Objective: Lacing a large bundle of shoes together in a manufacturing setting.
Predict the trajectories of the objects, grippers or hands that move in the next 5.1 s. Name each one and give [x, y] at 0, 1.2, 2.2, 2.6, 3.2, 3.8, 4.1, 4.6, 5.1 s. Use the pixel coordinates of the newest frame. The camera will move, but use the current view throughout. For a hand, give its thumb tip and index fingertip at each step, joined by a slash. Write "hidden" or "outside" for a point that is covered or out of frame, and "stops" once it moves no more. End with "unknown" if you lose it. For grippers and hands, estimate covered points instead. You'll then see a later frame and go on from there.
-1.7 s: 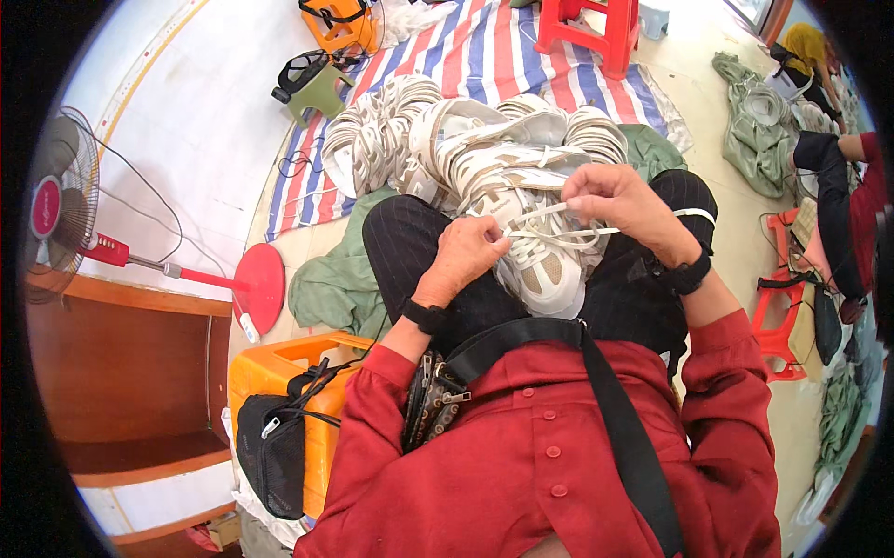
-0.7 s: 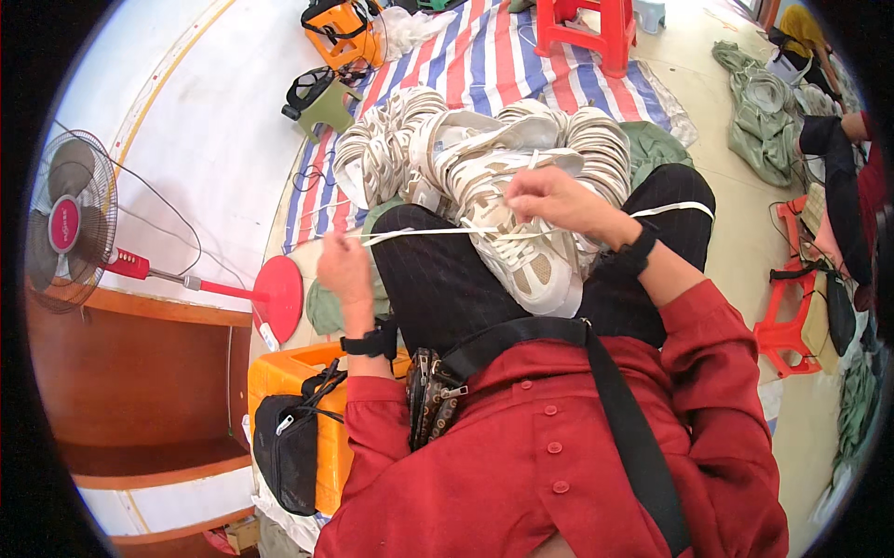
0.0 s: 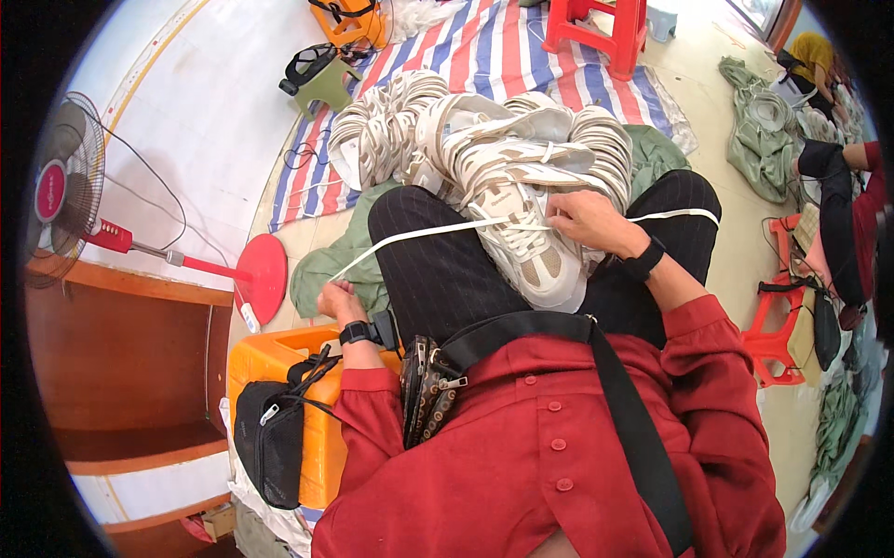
white shoelace: [482, 223] [592, 228] [479, 232] [481, 227] [486, 222] [474, 231] [495, 217] [494, 230] [498, 233]
white and beige shoe upper: [534, 251] [635, 287] [560, 274] [557, 267] [554, 259] [534, 255] [548, 246] stops
left hand: [334, 284]/[336, 280] [512, 269]/[517, 266] [514, 241]/[530, 226] [514, 246]/[524, 240] [510, 236]/[511, 242] [488, 211]/[485, 206] [507, 205]/[503, 208] [504, 222]/[500, 222] [509, 226]/[504, 228]
right hand: [558, 221]/[558, 218] [684, 195]/[661, 180] [523, 256]/[521, 254] [529, 242]/[526, 237] [530, 230]/[528, 225] [525, 204]/[523, 190] [533, 194]/[525, 175] [520, 194]/[521, 181] [521, 194]/[521, 180]

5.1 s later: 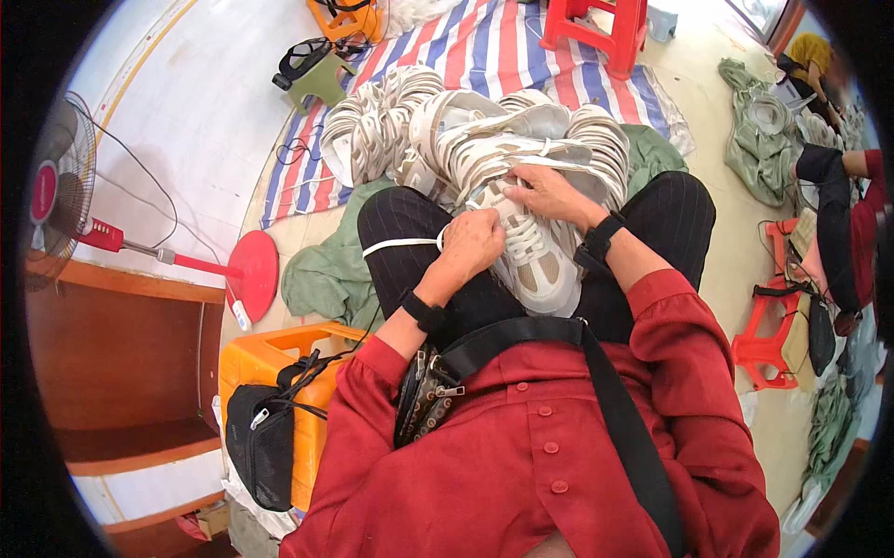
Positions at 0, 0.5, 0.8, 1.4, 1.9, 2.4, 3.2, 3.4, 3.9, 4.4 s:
white shoelace: [486, 234] [488, 234] [488, 235] [486, 235] [487, 234] [486, 233] [462, 229] [437, 243] [453, 227] [454, 225]
white and beige shoe upper: [534, 254] [534, 255] [535, 255] [535, 256] [535, 254] [538, 258] [540, 266] [519, 275] [522, 265] [522, 260]
left hand: [497, 227]/[492, 229] [499, 226]/[493, 229] [505, 227]/[498, 227] [505, 222]/[501, 218] [502, 218]/[493, 217] [509, 219]/[504, 220] [514, 215]/[513, 216] [496, 225]/[490, 221] [495, 218]/[496, 224] [495, 220]/[496, 225]
right hand: [510, 194]/[510, 179] [508, 194]/[507, 178] [510, 193]/[509, 178] [511, 191]/[510, 177] [512, 192]/[509, 178] [515, 193]/[512, 177] [537, 214]/[535, 207] [500, 224]/[497, 216] [506, 214]/[505, 203] [501, 208]/[505, 203]

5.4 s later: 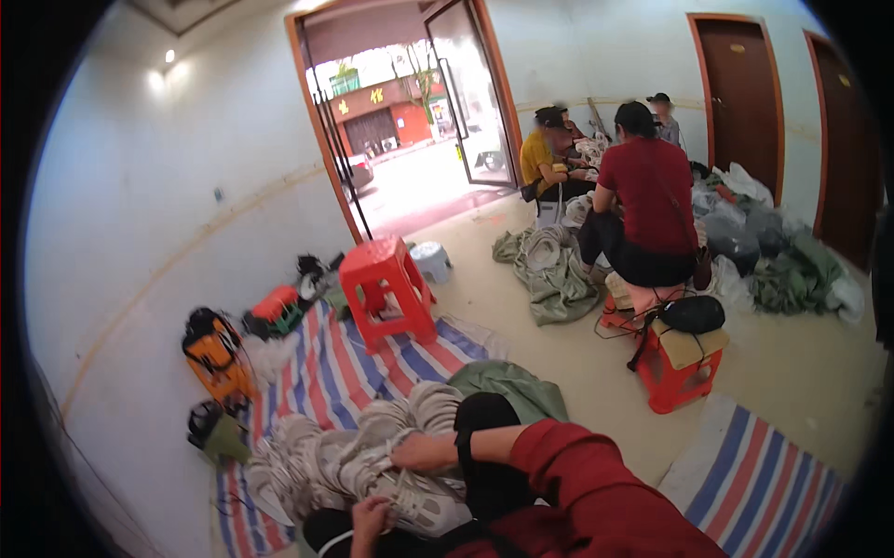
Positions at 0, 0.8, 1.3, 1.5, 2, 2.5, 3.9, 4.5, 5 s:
white shoelace: [395, 485] [438, 463] [422, 487] [404, 492] [400, 497] [398, 498] [395, 493] [397, 490] [406, 488]
left hand: [386, 506]/[390, 502] [396, 510]/[396, 502] [379, 514]/[373, 508] [382, 514]/[373, 508] [377, 522]/[374, 517] [368, 521]/[368, 519] [364, 532]/[360, 530] [320, 547]/[323, 550] outside
right hand: [408, 465]/[401, 460] [568, 310]/[568, 306] [549, 305]/[551, 302] [467, 384]/[462, 381] [438, 474]/[429, 469] [427, 472]/[425, 469] [440, 421]/[437, 417] [537, 324]/[537, 324] [582, 317]/[585, 316]

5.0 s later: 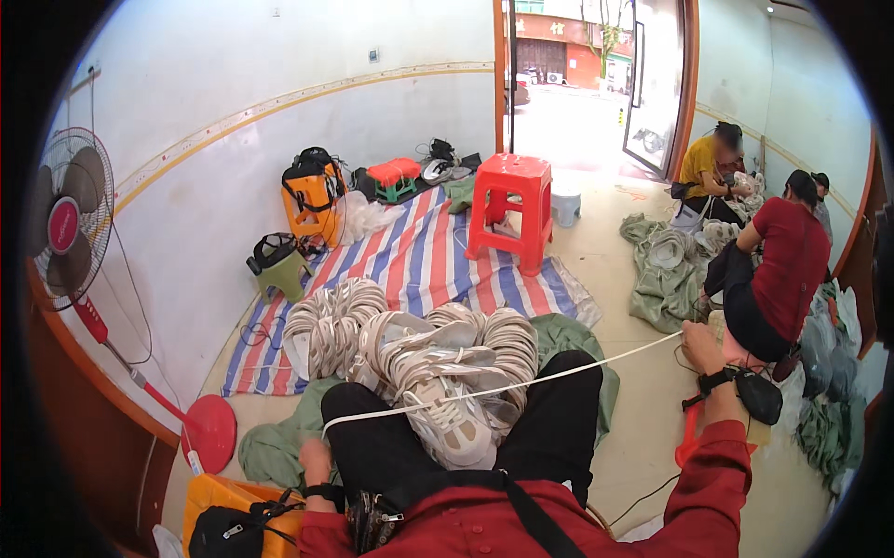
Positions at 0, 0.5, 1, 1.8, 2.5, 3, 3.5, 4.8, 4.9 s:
left hand: [321, 445]/[320, 450] [344, 462]/[341, 465] [346, 461]/[345, 462] [305, 421]/[303, 416] [397, 392]/[399, 390] [418, 410]/[425, 404] stops
right hand: [684, 332]/[687, 332] [628, 370]/[625, 368] [535, 447]/[532, 432] [486, 391]/[478, 386] [464, 386]/[463, 382] stops

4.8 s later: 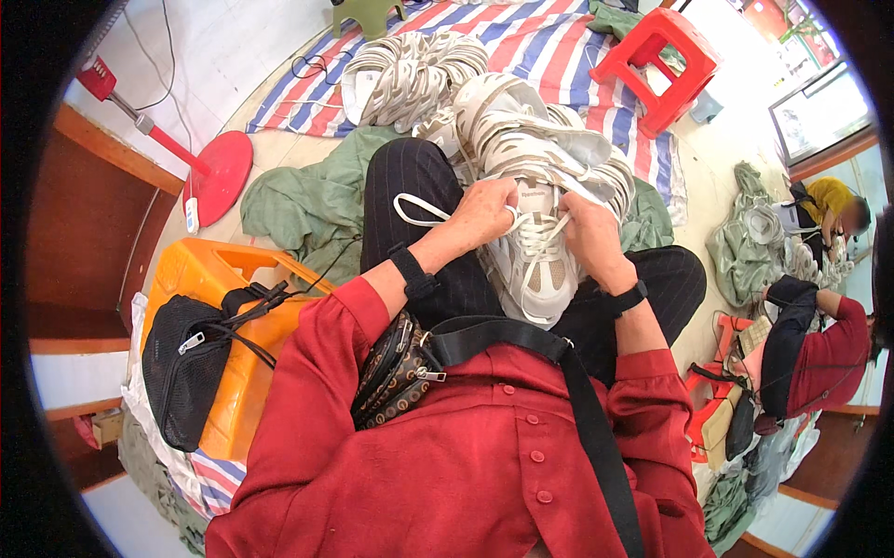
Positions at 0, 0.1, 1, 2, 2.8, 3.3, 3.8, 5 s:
white shoelace: [534, 233] [537, 231] [548, 232] [524, 243] [540, 236] [531, 236] [516, 242] [552, 239]
white and beige shoe upper: [536, 258] [540, 256] [545, 256] [526, 268] [541, 262] [536, 260] [520, 268] [537, 259]
left hand: [508, 211]/[509, 203] [508, 211]/[511, 204] [529, 193]/[542, 180] [494, 220]/[509, 218] [506, 218]/[513, 213] [502, 220]/[497, 215] [489, 223]/[481, 220] [533, 190]/[525, 197]
right hand: [574, 213]/[569, 206] [579, 214]/[572, 205] [574, 210]/[564, 198] [540, 221]/[541, 216] [562, 196]/[557, 194] [573, 238]/[575, 230] [542, 246]/[548, 241] [655, 259]/[657, 261]

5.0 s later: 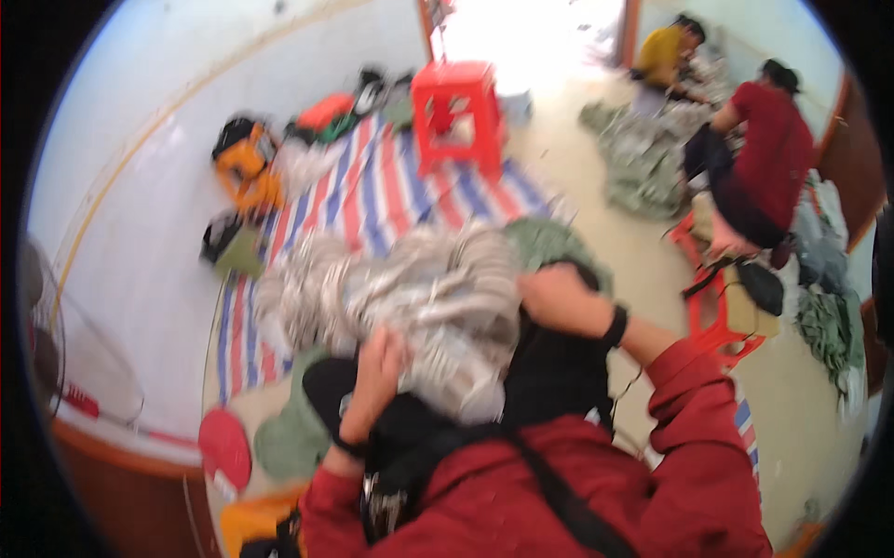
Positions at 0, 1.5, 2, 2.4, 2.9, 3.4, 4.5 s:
white shoelace: [440, 360] [432, 353] [439, 351] [443, 350] [424, 374] [445, 360] [449, 351]
left hand: [399, 342]/[400, 349] [350, 344]/[356, 348] [359, 348]/[359, 339] [373, 347]/[382, 342] [394, 348]/[408, 348] [415, 341]/[425, 345] [429, 342]/[437, 330]
right hand: [529, 297]/[533, 296] [566, 287]/[563, 287] [682, 253]/[679, 247] [702, 256]/[702, 247] [472, 396]/[431, 393] [444, 329]/[450, 330] [444, 326]/[443, 325]

